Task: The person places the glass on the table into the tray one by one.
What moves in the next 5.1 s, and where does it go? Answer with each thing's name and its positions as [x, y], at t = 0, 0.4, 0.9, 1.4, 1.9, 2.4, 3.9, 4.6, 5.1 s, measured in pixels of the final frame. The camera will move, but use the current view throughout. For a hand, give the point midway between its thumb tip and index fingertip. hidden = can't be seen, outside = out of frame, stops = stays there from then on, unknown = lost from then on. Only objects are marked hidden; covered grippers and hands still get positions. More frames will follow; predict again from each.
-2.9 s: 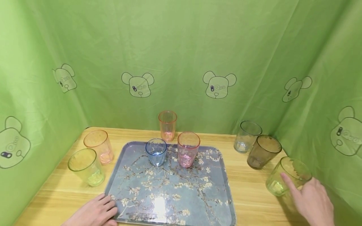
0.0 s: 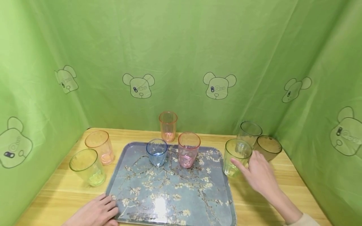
green transparent glass: [236, 158] [230, 156] [222, 154] [218, 153] stops
right hand: [248, 160] [242, 159] [238, 149] [232, 149] [229, 148] [231, 147] [236, 145] [252, 147] [274, 148]

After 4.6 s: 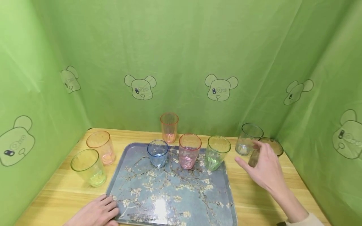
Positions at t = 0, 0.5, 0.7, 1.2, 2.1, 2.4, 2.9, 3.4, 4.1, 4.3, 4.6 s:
dark smoky glass: [268, 149] [268, 149] [268, 149] [268, 149] [268, 149] [268, 149] [265, 155] [265, 155] [266, 156] stops
right hand: [254, 149] [275, 150] [284, 150] [287, 151] [281, 150] [281, 151] [280, 152] [275, 152] stops

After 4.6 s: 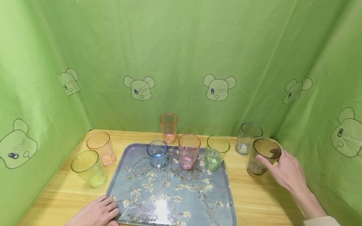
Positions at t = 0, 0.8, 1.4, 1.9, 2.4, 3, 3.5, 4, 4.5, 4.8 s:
dark smoky glass: [263, 158] [255, 161] [244, 166] [233, 170] [219, 173] [206, 176] [198, 177] [194, 178] [191, 179] [190, 179]
right hand: [274, 150] [264, 157] [255, 163] [242, 167] [229, 171] [216, 174] [209, 174] [204, 176] [202, 174] [202, 173]

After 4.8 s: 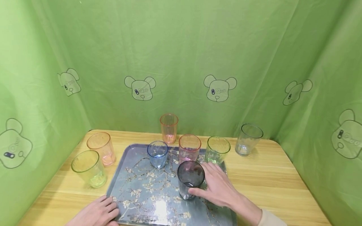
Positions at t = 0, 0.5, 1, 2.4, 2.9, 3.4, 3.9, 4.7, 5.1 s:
right hand: [202, 174] [203, 173] [208, 175] [257, 139] [267, 138] [265, 138] [263, 140] [261, 138] [259, 139]

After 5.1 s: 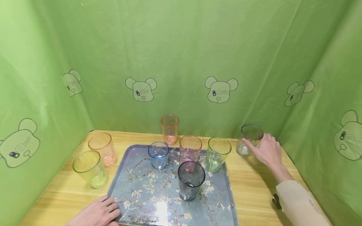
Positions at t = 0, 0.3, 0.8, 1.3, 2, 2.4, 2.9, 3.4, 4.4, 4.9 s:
pale gray-blue transparent glass: [249, 141] [248, 141] [248, 143] [249, 148] [248, 153] [248, 158] [245, 166] [235, 172] [221, 179] [221, 179]
right hand: [261, 140] [259, 142] [260, 140] [261, 145] [259, 148] [257, 157] [254, 166] [244, 172] [230, 176] [230, 177]

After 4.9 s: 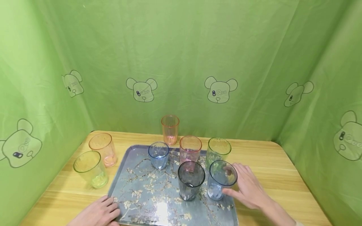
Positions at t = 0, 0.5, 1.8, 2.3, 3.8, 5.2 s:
right hand: [230, 177] [233, 180] [241, 205] [241, 210] [243, 213] [243, 212]

